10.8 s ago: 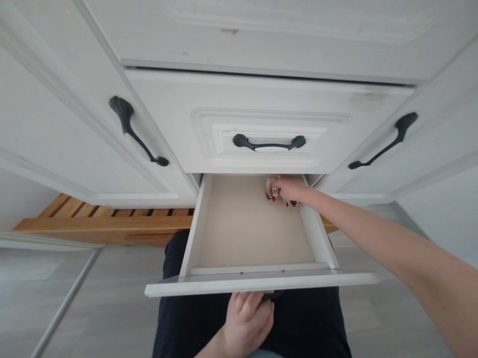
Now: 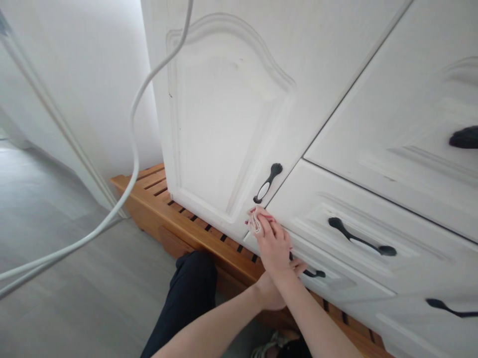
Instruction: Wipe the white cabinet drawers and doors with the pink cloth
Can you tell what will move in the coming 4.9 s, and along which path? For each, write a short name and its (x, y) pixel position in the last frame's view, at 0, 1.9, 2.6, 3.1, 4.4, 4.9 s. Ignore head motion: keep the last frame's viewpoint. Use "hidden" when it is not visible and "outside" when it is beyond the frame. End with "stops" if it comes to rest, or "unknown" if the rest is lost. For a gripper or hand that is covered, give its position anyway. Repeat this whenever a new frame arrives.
pink cloth: (258, 221) hidden (301, 268) (323, 299) (242, 242) (307, 287)

